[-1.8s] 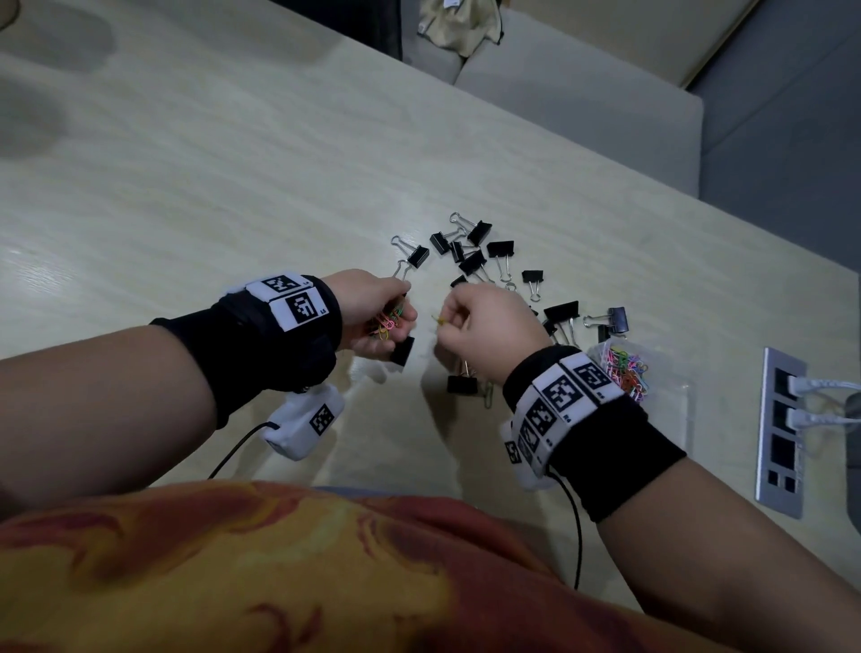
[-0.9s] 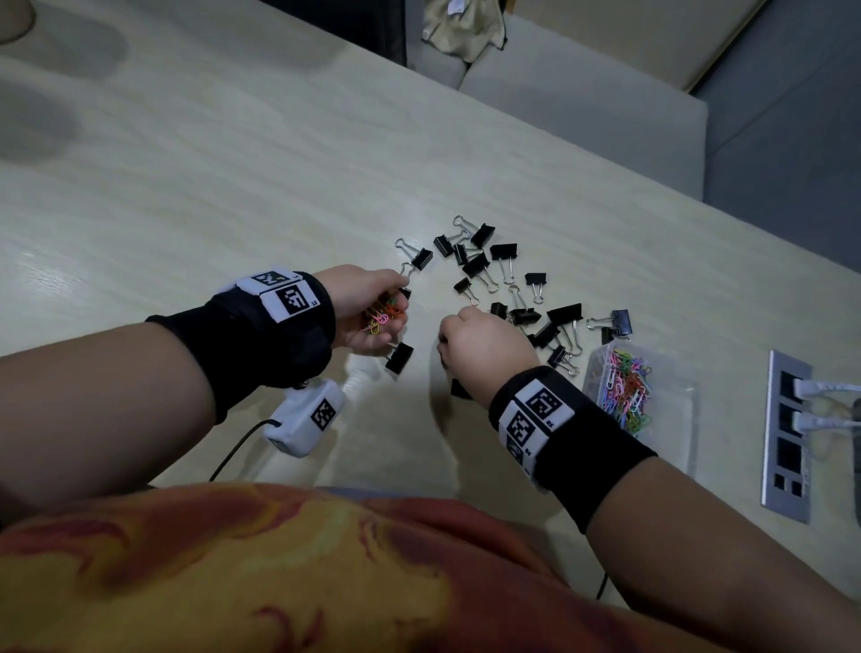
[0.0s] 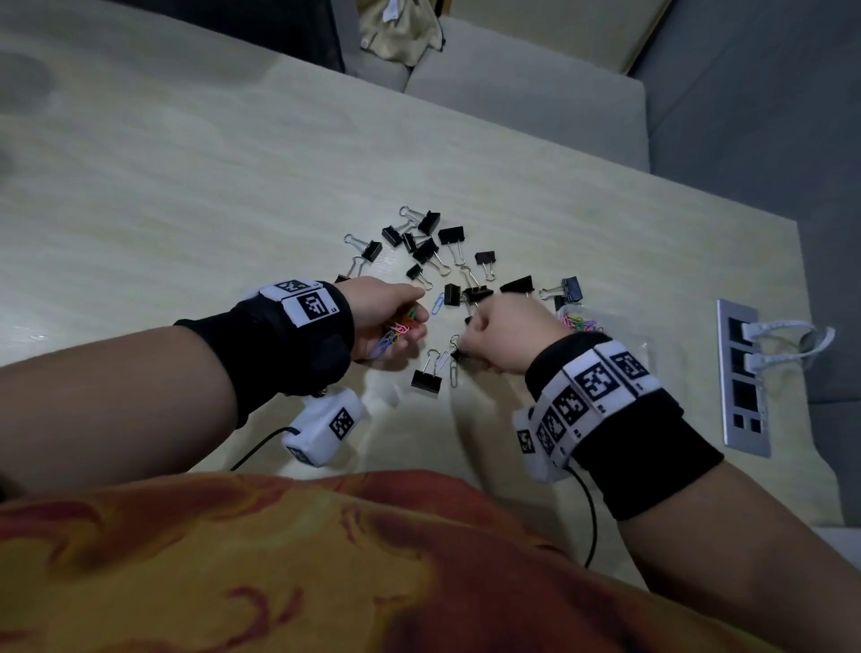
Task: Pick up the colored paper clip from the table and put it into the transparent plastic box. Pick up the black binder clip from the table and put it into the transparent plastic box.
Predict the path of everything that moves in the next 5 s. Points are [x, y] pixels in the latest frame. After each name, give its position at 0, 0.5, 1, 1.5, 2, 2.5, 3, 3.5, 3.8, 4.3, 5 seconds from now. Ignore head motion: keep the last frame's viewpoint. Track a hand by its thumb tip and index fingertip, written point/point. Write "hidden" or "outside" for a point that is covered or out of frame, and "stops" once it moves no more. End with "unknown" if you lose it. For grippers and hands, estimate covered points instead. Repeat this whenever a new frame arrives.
transparent plastic box: [608, 337] [608, 337] [608, 337] [608, 337] [608, 337] [608, 337] [608, 337] [608, 337] [601, 381] [598, 381] [616, 358]
bunch of colored paper clips: [400, 327] [383, 328] [400, 335] [514, 333] [589, 352] hidden hidden hidden hidden hidden hidden
white paper clip: [453, 376] [463, 385] [472, 395] [550, 405] hidden hidden hidden hidden hidden hidden hidden
left hand: [423, 292]/[422, 318] [404, 294]/[406, 320] [429, 301]/[429, 331] [553, 302]/[553, 337] [620, 283]/[601, 326] [443, 300]/[444, 296] [441, 303]/[438, 290] [439, 338]/[436, 323] [566, 343]/[570, 345] [549, 327]/[562, 320] [388, 299]/[380, 260]
right hand: [465, 335]/[473, 345] [459, 372]/[453, 361] [493, 388]/[481, 376] [544, 406]/[542, 393] [612, 383]/[606, 374] [502, 352]/[489, 329] [487, 337]/[479, 325] [596, 349]/[587, 336] [635, 386]/[646, 375] [683, 433]/[669, 418] [585, 396]/[587, 388]

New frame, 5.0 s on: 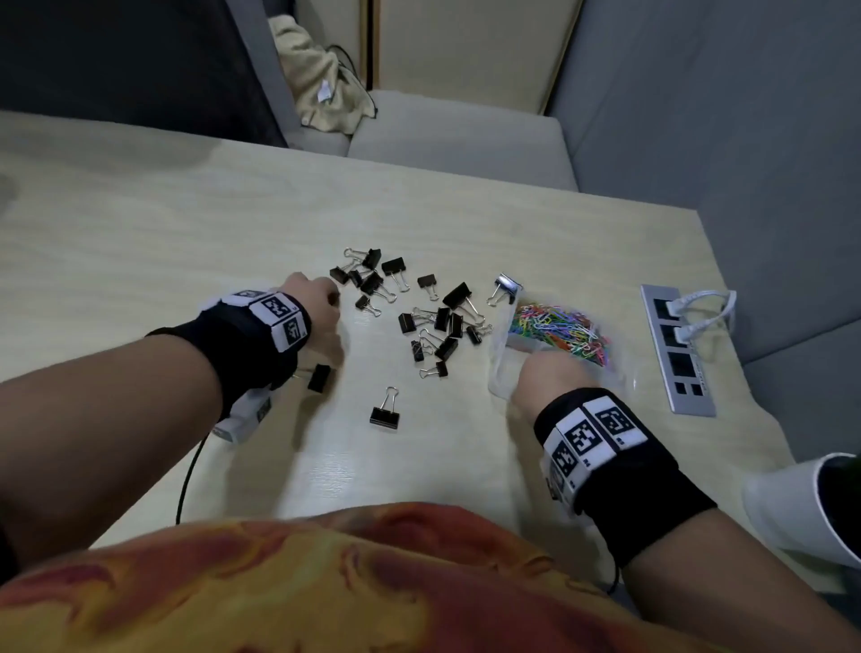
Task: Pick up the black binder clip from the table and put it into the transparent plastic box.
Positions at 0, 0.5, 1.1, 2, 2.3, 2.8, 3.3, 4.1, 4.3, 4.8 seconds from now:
transparent plastic box: [558, 350] [558, 338] [558, 338] [558, 338] [558, 338] [558, 338] [558, 338] [558, 338] [558, 338] [580, 345]
large black binder clip: [457, 295] [454, 288] [451, 322] stops
black binder clip: [371, 259] [372, 282] hidden hidden hidden hidden hidden hidden hidden hidden
small black binder clip: [440, 369] [437, 380] [435, 394] [445, 414] stops
left hand: [341, 330]/[331, 298] [371, 316]/[375, 257] [377, 343]/[380, 319] [529, 326]/[532, 297] [429, 373]/[437, 320] [377, 395]/[378, 357] [385, 387]/[401, 367] [538, 328]/[545, 301] [508, 328]/[526, 312] [472, 326]/[485, 310]
right hand: [531, 386]/[535, 380] [411, 355]/[431, 295] [440, 368]/[437, 349] [556, 337]/[561, 313] [516, 357]/[521, 324] [448, 396]/[466, 363] [452, 392]/[436, 372] [560, 355]/[566, 335] [557, 363]/[561, 346] [586, 385]/[585, 368]

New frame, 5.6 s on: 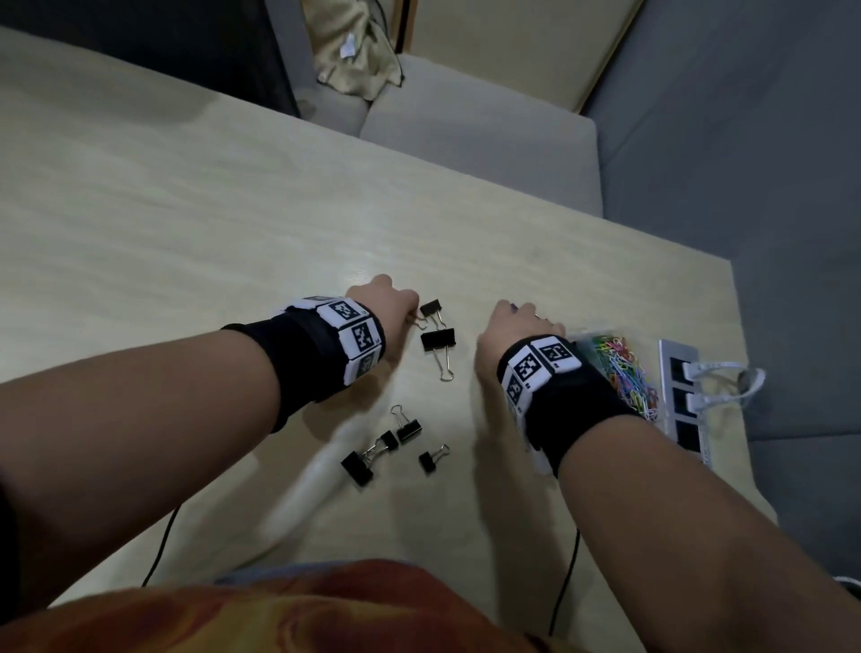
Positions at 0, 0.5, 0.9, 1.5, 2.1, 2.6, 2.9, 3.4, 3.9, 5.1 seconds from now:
large black binder clip: [439, 339] [405, 362] hidden hidden [410, 373] [414, 381] [401, 382] [467, 375] [588, 371] hidden
shiny bluish-black binder clip: [513, 308] [458, 402] hidden hidden hidden hidden hidden hidden hidden hidden
small black binder clip: [428, 462] [428, 462] [428, 462] [428, 462] [437, 441] [444, 425] [440, 420] [468, 452] hidden hidden
left hand: [396, 334]/[405, 314] [381, 362]/[388, 338] [462, 381]/[466, 343] [560, 361]/[558, 342] [360, 478]/[382, 387] [398, 392]/[416, 372] [388, 400]/[406, 373] [458, 383]/[469, 365] [591, 385]/[598, 359] [351, 377]/[363, 369]
right hand: [493, 342]/[508, 312] [473, 402]/[461, 378] [495, 445]/[480, 431] [585, 426]/[600, 393] [417, 470]/[406, 425] [459, 428]/[445, 415] [454, 418]/[444, 398] [488, 458]/[472, 449] [600, 432]/[600, 407] [447, 343]/[424, 302]

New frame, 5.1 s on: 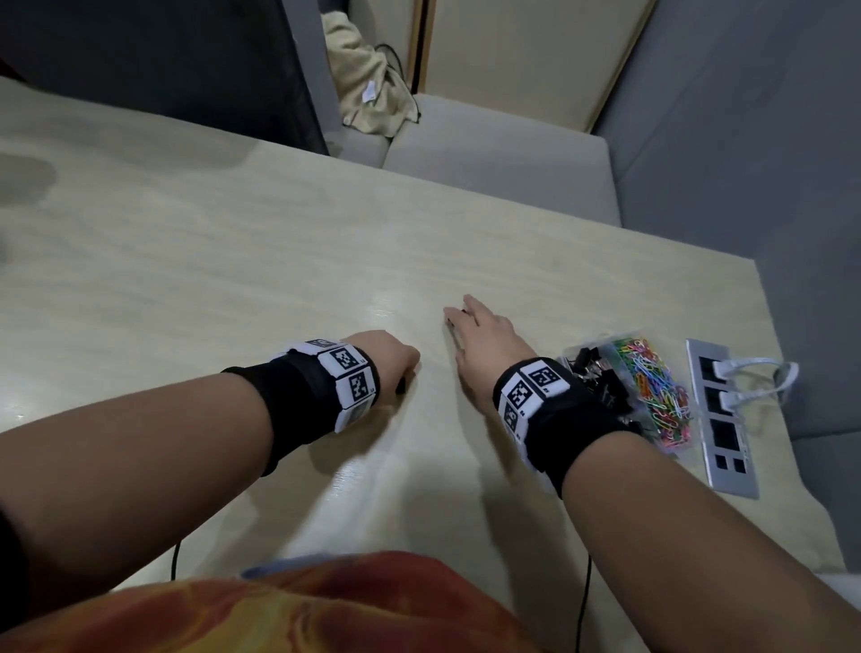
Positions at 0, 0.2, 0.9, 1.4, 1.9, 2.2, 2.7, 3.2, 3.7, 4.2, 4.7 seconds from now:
transparent plastic box: [630, 392] [630, 392] [630, 392] [597, 400] [493, 401] [495, 410] [486, 436] [485, 452] [485, 453] [486, 441] [490, 439]
left hand: [387, 384]/[398, 376] [385, 382]/[396, 374] [532, 406]/[534, 389] [558, 400]/[565, 378] [464, 359]/[489, 333] [454, 362]/[443, 356] [431, 408]/[437, 378] [435, 423]/[434, 404] [432, 424]/[430, 409] [466, 410]/[487, 391] [458, 422]/[468, 421]
right hand: [475, 349]/[451, 312] [477, 360]/[460, 348] [629, 418]/[645, 411] [593, 473]/[582, 464] [519, 470]/[509, 447] [512, 457]/[510, 455] [553, 457]/[546, 431] [551, 465]/[539, 452] [538, 457]/[530, 442] [561, 459]/[551, 412] [567, 444]/[554, 407]

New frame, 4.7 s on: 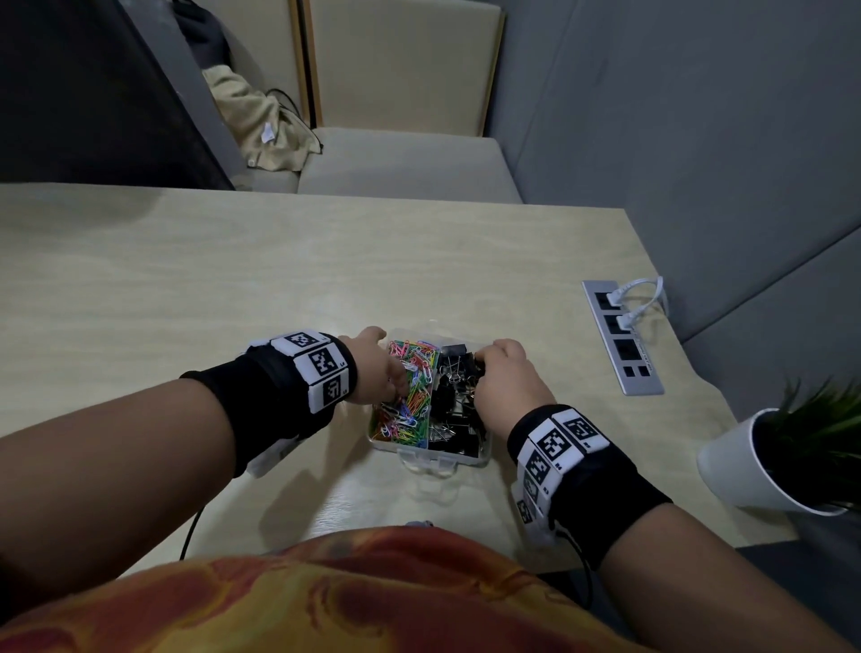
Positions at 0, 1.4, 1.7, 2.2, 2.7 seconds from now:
left hand: [396, 387]/[407, 387] [346, 415]/[342, 413] [318, 569]/[311, 531] [341, 470]/[335, 460] [354, 464]/[340, 451]
right hand: [493, 382]/[478, 357] [472, 407]/[485, 380] [471, 412]/[485, 388] [475, 411]/[485, 382] [471, 404]/[481, 381]

